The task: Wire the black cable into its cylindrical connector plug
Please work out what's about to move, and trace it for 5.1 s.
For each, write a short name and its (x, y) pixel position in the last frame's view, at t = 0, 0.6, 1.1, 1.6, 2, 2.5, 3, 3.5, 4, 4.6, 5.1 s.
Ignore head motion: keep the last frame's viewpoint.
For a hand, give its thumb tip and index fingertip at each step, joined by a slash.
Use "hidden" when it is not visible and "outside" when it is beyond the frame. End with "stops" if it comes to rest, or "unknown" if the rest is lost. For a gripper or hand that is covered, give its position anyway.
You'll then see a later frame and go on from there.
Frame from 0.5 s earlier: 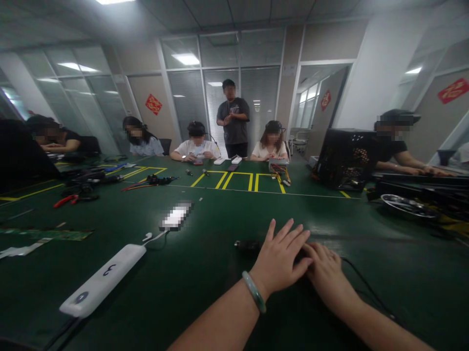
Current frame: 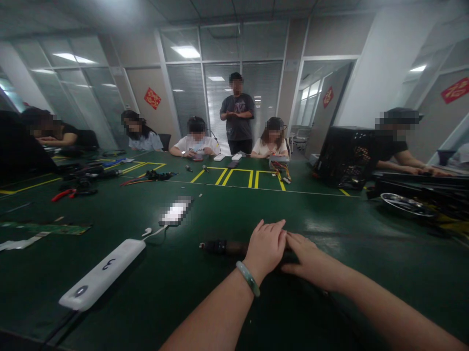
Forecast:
left hand: (285, 233)/(287, 225) (282, 254)/(284, 248) (284, 251)/(283, 246) (287, 253)/(287, 248) stops
right hand: (285, 265)/(279, 237) (290, 273)/(292, 272) (297, 257)/(299, 259) (299, 256)/(299, 257) stops

